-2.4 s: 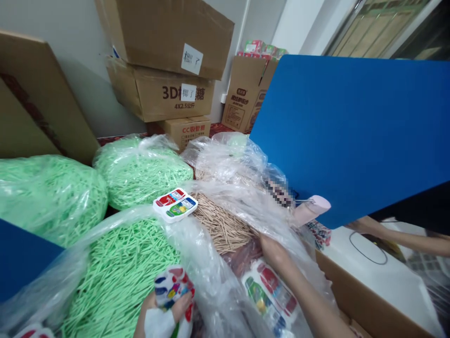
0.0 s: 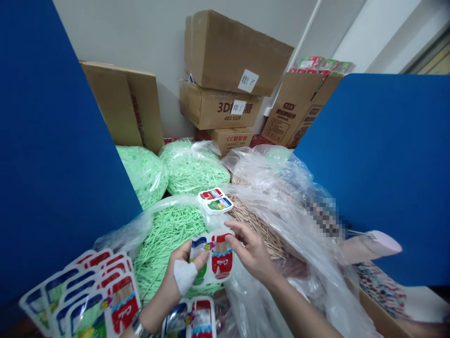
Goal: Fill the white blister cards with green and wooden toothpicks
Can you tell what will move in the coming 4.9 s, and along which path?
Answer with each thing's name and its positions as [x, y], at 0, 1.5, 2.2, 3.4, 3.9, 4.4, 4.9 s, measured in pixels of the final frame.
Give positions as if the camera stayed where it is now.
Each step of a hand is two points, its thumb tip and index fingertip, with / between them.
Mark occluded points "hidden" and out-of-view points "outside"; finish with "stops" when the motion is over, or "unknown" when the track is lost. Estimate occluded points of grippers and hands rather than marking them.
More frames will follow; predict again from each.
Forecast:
white printed blister card pouch: [212, 258] [203, 320] [151, 255] hidden [186, 251] [185, 246] [179, 245]
bunch of green toothpicks: hidden hidden hidden [196, 227] [203, 220] [199, 223] [183, 241]
left hand: [210, 252]/[208, 248] outside [154, 264]/[148, 274] unknown
right hand: [228, 239]/[223, 228] [192, 257]/[191, 258] [197, 249]/[200, 252] [195, 231]/[193, 236] [195, 225]/[188, 232] [192, 228]/[182, 237] [182, 248]/[179, 226]

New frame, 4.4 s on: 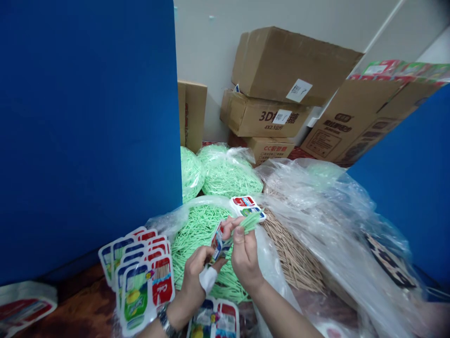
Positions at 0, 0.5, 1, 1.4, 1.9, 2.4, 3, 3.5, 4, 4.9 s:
white printed blister card pouch: [219, 244] [217, 241] [217, 251] [210, 264] [202, 286] [183, 322] [152, 291] [157, 280] stops
white printed blister card pouch: [214, 320] [214, 320] [214, 320] [214, 320] [214, 320] [214, 320] [214, 320] [215, 337] [215, 337] [222, 334]
bunch of green toothpicks: [246, 224] [227, 238] hidden hidden hidden hidden hidden hidden hidden hidden
left hand: [221, 259]/[215, 264] [217, 257]/[214, 259] [204, 250]/[206, 258] [211, 268]/[207, 259] [192, 291]/[182, 289] [175, 315]/[167, 320] [144, 272]/[139, 261] outside/[206, 334] outside/[211, 328] [228, 331]/[209, 270]
right hand: [239, 228]/[228, 234] [227, 244]/[223, 223] [232, 237]/[232, 237] [225, 251]/[227, 251] [216, 270]/[217, 269] [201, 301]/[204, 298] [232, 318]/[231, 310] [228, 318]/[232, 305] [226, 329]/[228, 301] [227, 289]/[227, 297]

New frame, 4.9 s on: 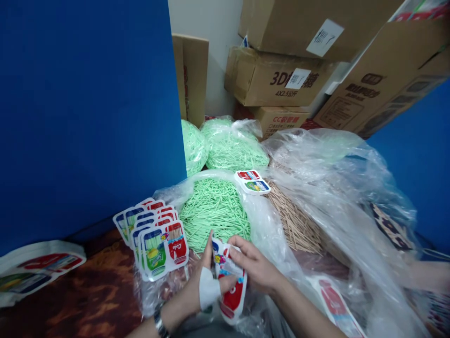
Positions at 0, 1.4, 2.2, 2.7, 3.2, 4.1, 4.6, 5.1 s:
white printed blister card pouch: [229, 279] hidden [284, 242] [334, 229] [339, 222] [379, 212] [360, 220] [267, 186]
bunch of wooden toothpicks: hidden hidden [309, 226] [331, 216] [326, 217] hidden hidden hidden
right hand: [232, 247]/[233, 254] [302, 231]/[296, 230] [312, 217]/[304, 225] [322, 217]/[306, 213] [313, 220]/[298, 214] [307, 217]/[299, 196] [272, 216]/[272, 217] [242, 205]/[237, 197]

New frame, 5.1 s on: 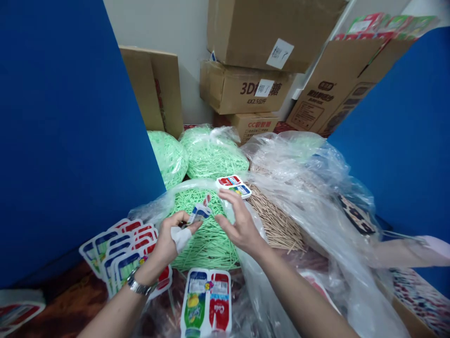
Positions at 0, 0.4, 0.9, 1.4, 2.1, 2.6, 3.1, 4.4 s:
white printed blister card pouch: [200, 212] [196, 218] [192, 217] [189, 218] [204, 225] [207, 229] [201, 229] [137, 294]
bunch of green toothpicks: hidden hidden hidden [222, 225] [242, 198] [231, 206] [205, 222] hidden
left hand: [199, 222]/[189, 229] [197, 227]/[187, 234] [194, 226]/[183, 234] [191, 225]/[181, 235] [205, 236]/[195, 245] [209, 240]/[203, 248] [201, 242]/[196, 237] [141, 281]/[131, 265]
right hand: [217, 217]/[212, 209] [220, 248]/[218, 249] [221, 244]/[221, 244] [220, 224]/[217, 229] [240, 200]/[233, 200] [224, 208]/[214, 212] [219, 208]/[214, 201] [222, 267]/[224, 274]

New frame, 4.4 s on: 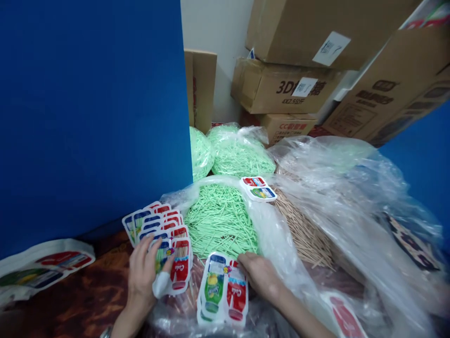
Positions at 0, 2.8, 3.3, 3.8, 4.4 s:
white printed blister card pouch: [171, 265] [209, 237] stops
white printed blister card pouch: [225, 287] [268, 259] [265, 258] [273, 256] [306, 242]
left hand: [170, 256]/[163, 240] [267, 268]/[260, 267] [264, 265]/[257, 265] [272, 264]/[263, 265] [298, 255]/[289, 257]
right hand: [241, 262]/[242, 270] [333, 273]/[323, 268] [324, 261]/[316, 258] [313, 256]/[308, 255] [386, 234]/[364, 230]

